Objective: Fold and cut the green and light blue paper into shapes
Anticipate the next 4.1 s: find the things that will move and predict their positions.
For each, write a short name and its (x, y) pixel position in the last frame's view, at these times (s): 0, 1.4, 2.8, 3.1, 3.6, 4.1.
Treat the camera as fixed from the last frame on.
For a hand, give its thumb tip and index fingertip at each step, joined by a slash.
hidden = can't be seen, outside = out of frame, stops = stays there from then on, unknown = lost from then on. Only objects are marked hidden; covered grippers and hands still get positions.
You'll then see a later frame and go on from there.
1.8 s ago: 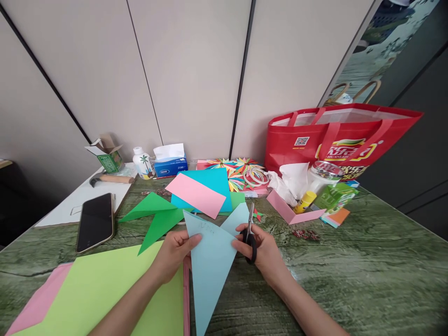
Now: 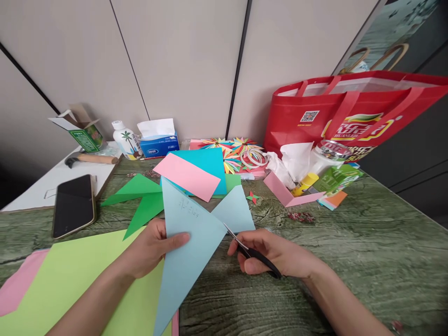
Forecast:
folded light blue paper triangle: (188, 241) (188, 243) (190, 245) (190, 244) (196, 250) (196, 250)
left hand: (192, 238)/(196, 238) (191, 239)/(195, 240) (193, 243)/(199, 242) (193, 243)/(199, 240) (199, 249)/(206, 246) (198, 248)/(204, 247)
right hand: (243, 270)/(232, 259) (237, 266)/(233, 262) (240, 275)/(230, 256) (241, 280)/(227, 255) (241, 276)/(229, 265) (237, 272)/(227, 265)

